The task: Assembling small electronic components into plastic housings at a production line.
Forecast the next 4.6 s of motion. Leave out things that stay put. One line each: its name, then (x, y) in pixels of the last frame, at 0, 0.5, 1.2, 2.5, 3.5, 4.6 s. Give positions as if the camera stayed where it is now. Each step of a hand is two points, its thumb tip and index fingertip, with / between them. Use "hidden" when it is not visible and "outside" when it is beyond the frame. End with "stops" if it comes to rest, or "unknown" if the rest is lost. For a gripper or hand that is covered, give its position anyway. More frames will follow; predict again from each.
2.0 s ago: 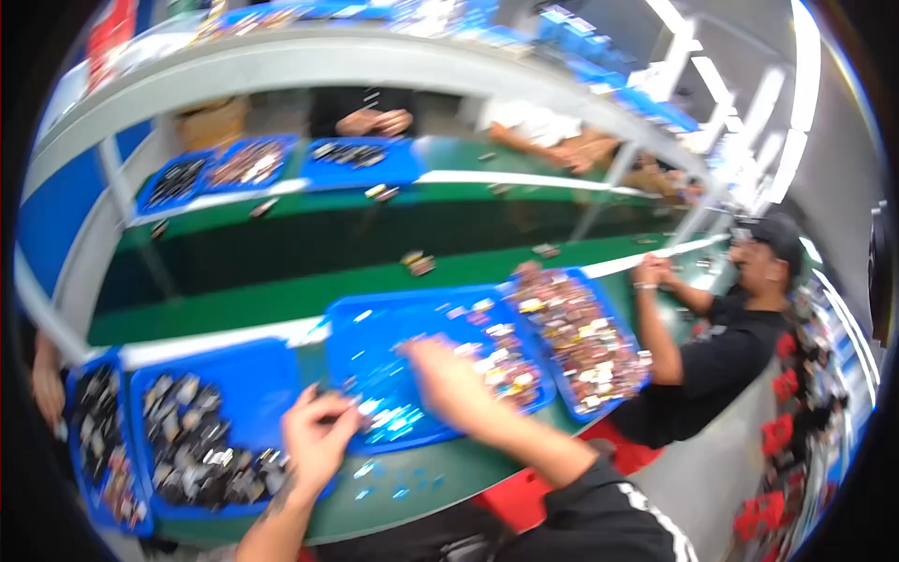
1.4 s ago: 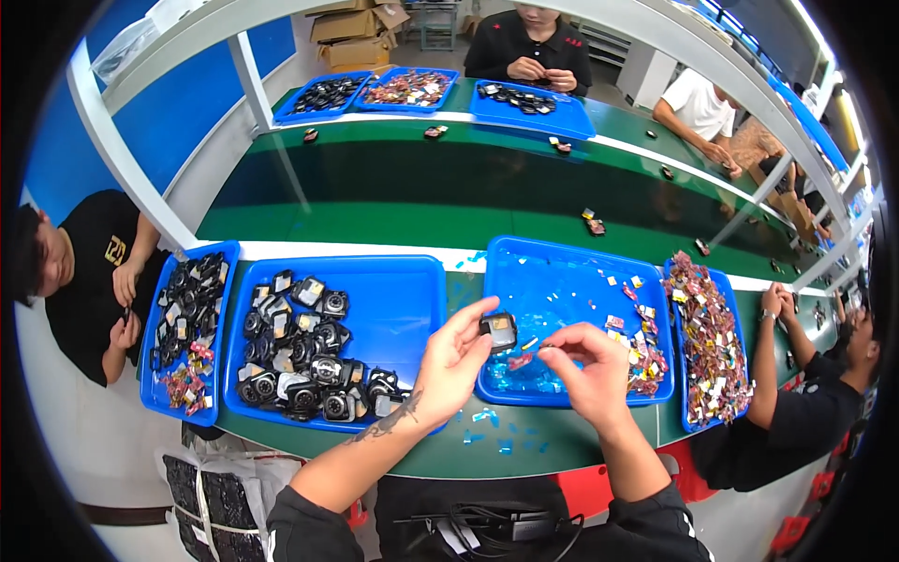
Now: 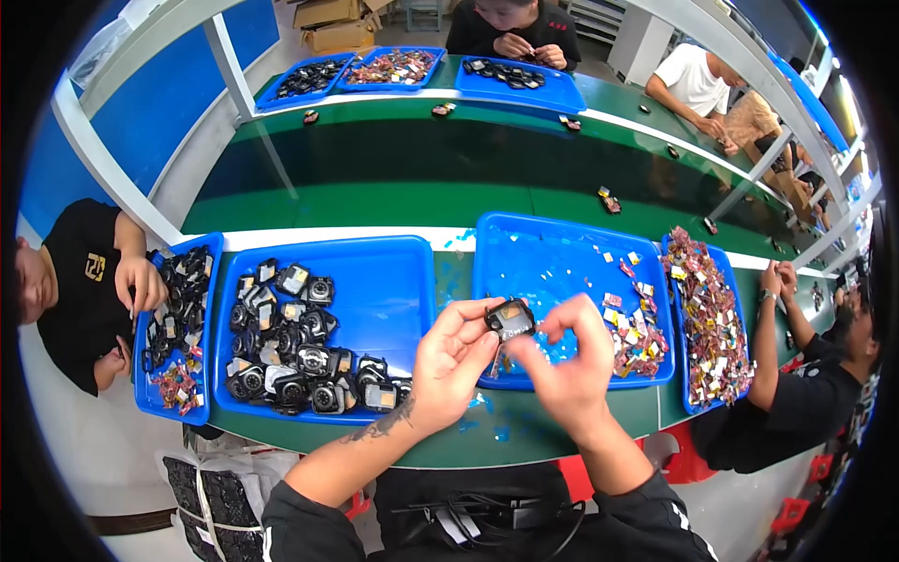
black plastic housing: (510, 319) (506, 325) (516, 362) (500, 199) (589, 192) (589, 192)
red circuit board with ribbon cable: (503, 360) (523, 350) (520, 352) (507, 206) (598, 200) (598, 200)
black plastic housing: hidden hidden hidden hidden (488, 293) (470, 329)
red circuit board with ribbon cable: hidden hidden hidden hidden (625, 263) (515, 345)
left hand: (496, 339)/(500, 304) (497, 350)/(520, 327) (510, 366)/(519, 351) (352, 302)/(344, 274) (488, 291)/(495, 267) (496, 336)/(513, 327)
right hand: (507, 352)/(539, 342) (530, 356)/(536, 334) (538, 354)/(547, 334) (512, 216)/(522, 190) (633, 266)/(634, 265) (541, 341)/(541, 321)

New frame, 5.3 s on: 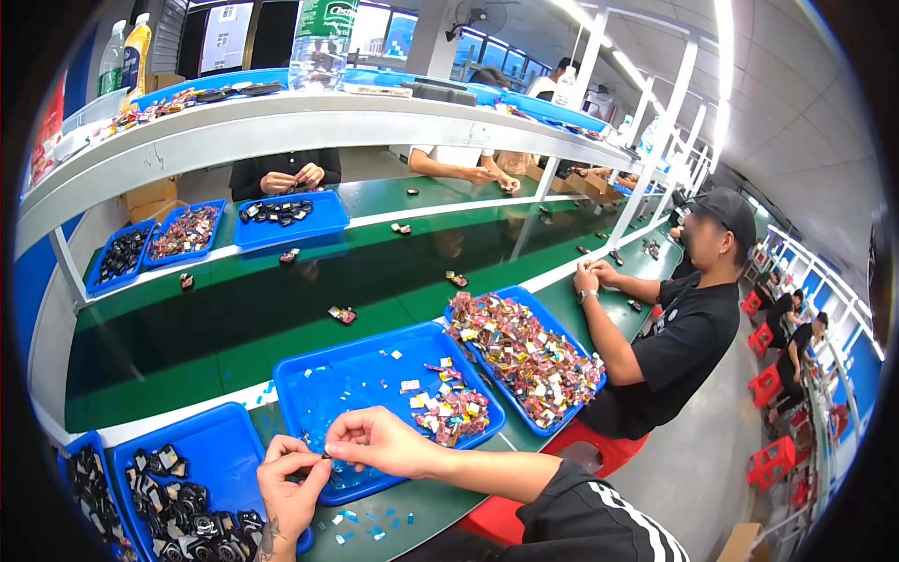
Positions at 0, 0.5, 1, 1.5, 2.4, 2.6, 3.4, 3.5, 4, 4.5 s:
black plastic housing: (299, 471) (285, 470) (267, 479) (256, 468) (282, 448) (268, 434) (248, 452) (254, 449) (270, 444) (280, 449)
red circuit board with ribbon cable: (330, 459) (312, 458) (293, 469) (277, 459) (315, 462) (282, 463) (257, 475) (263, 470) (279, 467) (289, 473)
left hand: (327, 464)/(323, 461) (343, 462)/(338, 455) (340, 465)/(336, 455) (318, 449)/(322, 444) (284, 443)/(279, 433) (300, 431)/(295, 416) (319, 450)/(316, 428) (321, 452)/(318, 429) (325, 457)/(319, 433) (328, 467)/(319, 439)
right hand: (329, 449)/(330, 453) (342, 440)/(342, 449) (334, 438)/(343, 455) (323, 442)/(318, 432) (323, 447)/(318, 445) (339, 439)/(337, 429) (331, 444)/(331, 437) (328, 445)/(329, 440) (333, 447)/(333, 441) (332, 454)/(354, 447)

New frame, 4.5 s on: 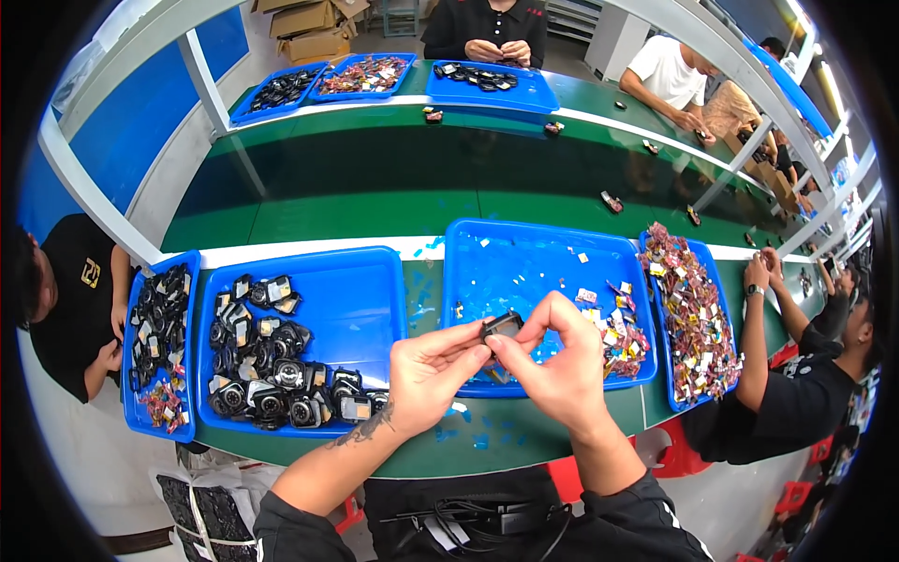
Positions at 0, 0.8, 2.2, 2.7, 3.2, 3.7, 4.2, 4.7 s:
black plastic housing: (501, 326) (510, 331) (454, 328) (507, 189) (532, 185) stops
red circuit board with ribbon cable: (496, 364) (534, 358) (459, 334) (512, 198) (535, 194) stops
black plastic housing: hidden hidden hidden hidden (395, 288) (448, 294) (429, 288) (459, 321)
red circuit board with ribbon cable: (586, 296) (586, 296) (586, 296) (586, 296) (586, 296) (594, 299) (534, 344) (490, 365)
left hand: (483, 354)/(487, 318) (460, 350)/(479, 331) (484, 347)/(479, 299) (287, 294)/(277, 285) (401, 282)/(393, 274) (435, 286)/(451, 277) (455, 309)/(474, 286) (492, 358)/(490, 344)
right hand: (498, 342)/(529, 343) (504, 342)/(503, 337) (494, 344)/(514, 310) (508, 204)/(527, 186) (595, 273)/(598, 269) (606, 308)/(611, 303) (562, 328)/(564, 313) (500, 341)/(506, 333)

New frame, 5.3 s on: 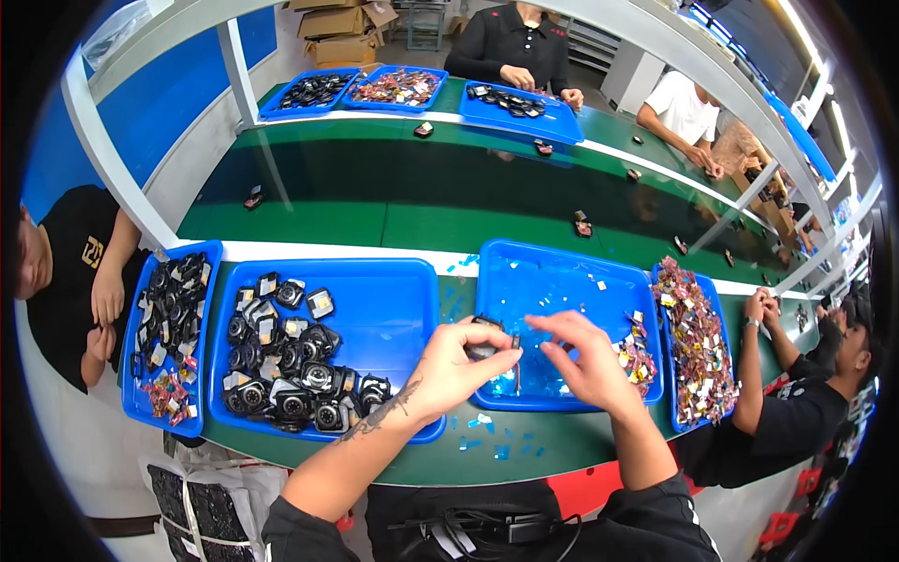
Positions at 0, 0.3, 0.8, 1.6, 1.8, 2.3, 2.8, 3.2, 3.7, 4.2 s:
black plastic housing: (485, 337) (501, 354) (513, 333) (529, 330) (531, 334) (533, 325) (524, 345) (525, 348) (529, 350) (507, 274)
red circuit board with ribbon cable: (515, 360) (518, 363) (514, 355) (521, 364) (522, 364) (533, 354) (542, 367) (533, 371) (528, 363) (514, 282)
left hand: (515, 358)/(514, 353) (512, 354)/(521, 333) (511, 350)/(518, 314) (510, 358)/(522, 324) (511, 361)/(524, 326) (501, 341)/(511, 300) (512, 370)/(527, 353) (518, 377)/(529, 358) (518, 371)/(530, 340) (433, 333)/(429, 298)
right hand: (548, 347)/(534, 327) (539, 357)/(534, 346) (524, 347)/(525, 336) (526, 351)/(526, 340) (525, 354)/(537, 350) (531, 368)/(536, 351) (550, 367)/(550, 358) (539, 368)/(550, 353) (534, 361)/(552, 338) (528, 272)/(531, 241)

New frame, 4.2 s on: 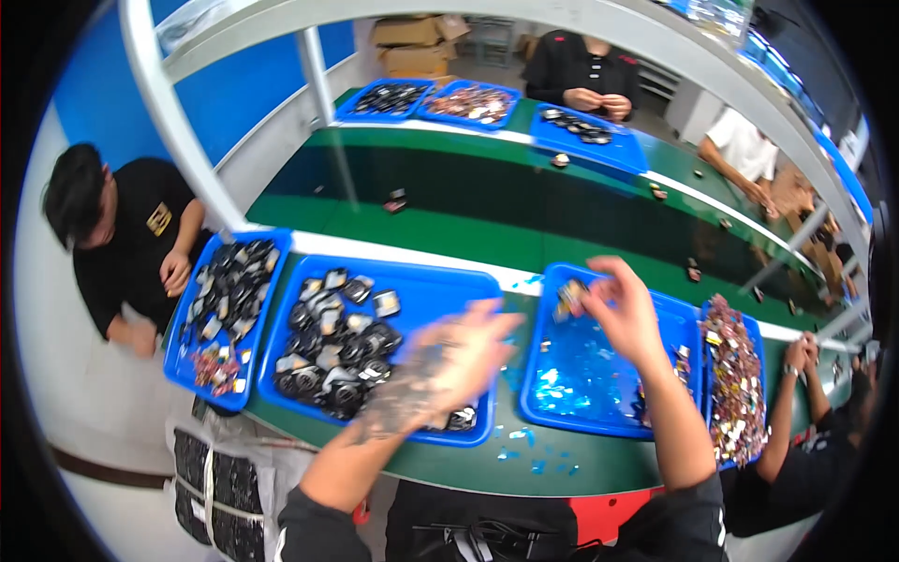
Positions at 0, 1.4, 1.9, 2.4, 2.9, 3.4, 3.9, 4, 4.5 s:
black plastic housing: (570, 296) (648, 250) stops
red circuit board with ribbon cable: (576, 305) (653, 258) stops
black plastic housing: hidden (526, 328) (545, 361) (538, 370) (522, 363) (553, 375) (516, 321) (510, 316) (560, 350)
red circuit board with ribbon cable: hidden (653, 373) (585, 384) (562, 381) (570, 390) (579, 399) (530, 417) (531, 416) (569, 380)
left hand: (492, 345)/(493, 311) (549, 362)/(559, 345) (571, 391)/(572, 383) (563, 400)/(566, 385) (549, 385)/(545, 377) (572, 394)/(577, 391) (526, 322)/(534, 299) (516, 314)/(521, 288) (545, 359)/(557, 324)
right hand: (589, 297)/(595, 267) (665, 361)/(657, 353) (597, 380)/(593, 367) (573, 382)/(570, 374) (560, 384)/(569, 378) (583, 386)/(574, 377) (569, 400)/(568, 390) (544, 411)/(542, 395) (577, 381)/(576, 365)

